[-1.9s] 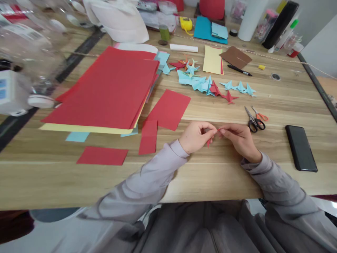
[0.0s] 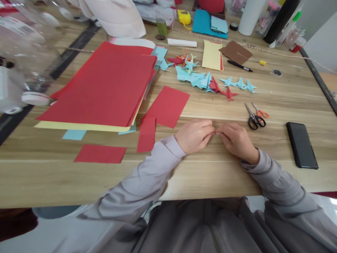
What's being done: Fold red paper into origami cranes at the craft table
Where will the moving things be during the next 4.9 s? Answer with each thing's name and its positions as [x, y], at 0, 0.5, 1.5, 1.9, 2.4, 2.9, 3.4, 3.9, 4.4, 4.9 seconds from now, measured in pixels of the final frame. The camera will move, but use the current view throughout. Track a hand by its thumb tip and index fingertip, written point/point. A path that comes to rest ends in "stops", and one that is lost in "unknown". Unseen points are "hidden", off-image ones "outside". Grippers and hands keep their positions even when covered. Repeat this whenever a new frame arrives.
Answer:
red origami paper crane: [216, 131] [211, 127] [209, 125] [211, 126] [213, 128] [212, 129] [213, 128] [216, 132] [214, 128] [215, 131]
left hand: [213, 132]/[211, 136] [214, 129]/[216, 127] [211, 127]/[211, 128] [213, 129]/[215, 130] [215, 129]/[217, 129] [216, 131]/[217, 131] [214, 128]/[216, 131] [214, 131]/[215, 136] [213, 127]/[214, 130] [214, 130]/[213, 134]
right hand: [219, 132]/[214, 135] [220, 128]/[217, 130] [222, 127]/[218, 129] [221, 132]/[215, 127] [218, 130]/[215, 131] [219, 131]/[217, 134] [220, 130]/[216, 131] [219, 133]/[216, 136] [219, 131]/[216, 130] [219, 133]/[215, 136]

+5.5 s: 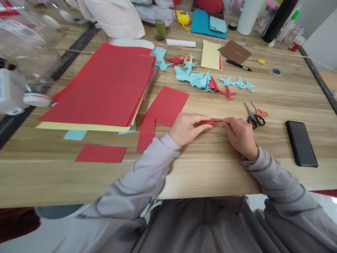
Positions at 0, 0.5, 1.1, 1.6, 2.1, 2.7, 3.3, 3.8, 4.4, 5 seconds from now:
red origami paper crane: [211, 122] [212, 126] [214, 131] [215, 125] [216, 130] [219, 121] [219, 124] [221, 124] [222, 125] [219, 130]
left hand: [212, 126]/[213, 122] [215, 129]/[216, 125] [215, 131]/[215, 135] [214, 126]/[215, 126] [217, 130]/[215, 133] [220, 129]/[218, 124] [219, 123]/[217, 125] [220, 127]/[218, 127] stops
right hand: [224, 123]/[221, 124] [219, 128]/[213, 127] [218, 132]/[214, 134] [220, 127]/[214, 128] [216, 131]/[213, 133] [219, 123]/[219, 123] [213, 131]/[215, 127] [216, 128]/[222, 130] [216, 130]/[220, 131] [214, 133]/[220, 135]

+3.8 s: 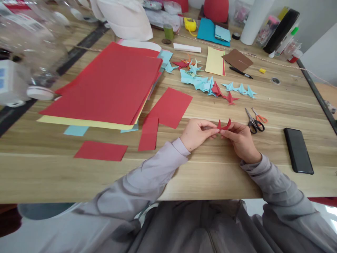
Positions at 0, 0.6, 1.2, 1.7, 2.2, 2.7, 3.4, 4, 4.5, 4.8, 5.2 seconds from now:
red origami paper crane: [223, 128] [224, 128] [221, 133] [221, 129] [220, 128] [218, 130] [217, 128] [216, 128] [215, 128] [214, 127] [211, 130]
left hand: [222, 131]/[220, 130] [223, 131]/[219, 131] [222, 130]/[218, 132] [225, 137]/[221, 130] [221, 133]/[218, 134] [221, 132]/[216, 134] [221, 131]/[218, 136] [220, 131]/[217, 136] [219, 130]/[216, 135] [218, 128]/[215, 134] [218, 130]/[212, 139]
right hand: [218, 132]/[223, 133] [218, 133]/[221, 134] [216, 136]/[221, 139] [219, 131]/[220, 134] [219, 132]/[222, 130] [222, 130]/[225, 123] [220, 130]/[225, 126] [219, 130]/[224, 127] [220, 131]/[220, 130] [223, 131]/[220, 132] [225, 124]/[222, 129]

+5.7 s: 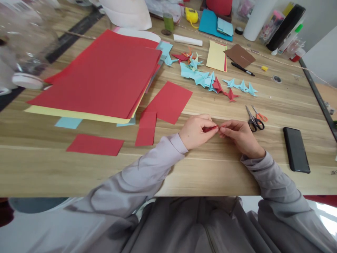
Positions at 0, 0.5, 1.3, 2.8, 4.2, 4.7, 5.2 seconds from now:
left hand: [218, 128]/[216, 135] [218, 127]/[209, 135] [218, 129]/[210, 136] [217, 128]/[219, 128] [217, 128]/[219, 127] [217, 127]/[218, 126] [217, 130]/[219, 129]
right hand: [219, 129]/[219, 129] [217, 131]/[219, 131] [217, 130]/[219, 133] [218, 129]/[218, 128] [217, 129]/[220, 128] [220, 128]/[222, 114] [224, 123]/[224, 119]

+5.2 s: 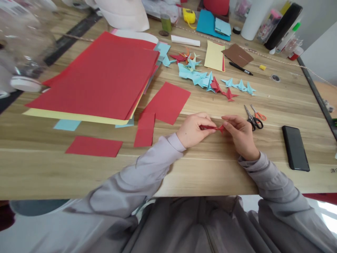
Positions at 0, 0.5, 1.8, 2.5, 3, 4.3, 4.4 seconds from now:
red origami paper crane: [212, 128] [213, 128] [210, 124] [219, 125] [220, 122] [220, 126] [220, 125]
left hand: [215, 130]/[218, 129] [216, 131]/[218, 130] [217, 129]/[215, 117] [221, 120]/[219, 123] [216, 125]/[215, 126] [222, 130]/[217, 134] [222, 128]/[217, 131]
right hand: [222, 123]/[222, 118] [223, 121]/[223, 120] [219, 124]/[222, 123] [221, 124]/[221, 123] [220, 124]/[217, 135] [221, 133]/[217, 140] [222, 132]/[218, 139]

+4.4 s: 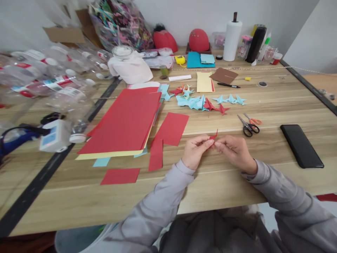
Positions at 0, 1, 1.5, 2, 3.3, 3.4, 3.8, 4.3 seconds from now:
red origami paper crane: [214, 138] [214, 137] [213, 137] [213, 136] [209, 136] [208, 136] [206, 139] [207, 138]
left hand: [216, 140]/[214, 143] [213, 142]/[218, 137] [216, 143]/[215, 140] [215, 142]/[218, 138] [218, 138]/[211, 135] [218, 138]/[213, 138] [218, 139]/[210, 140] [219, 139]/[210, 140]
right hand: [216, 144]/[215, 150] [214, 144]/[215, 140] [215, 143]/[215, 141] [217, 142]/[218, 139] [217, 143]/[218, 144] stops

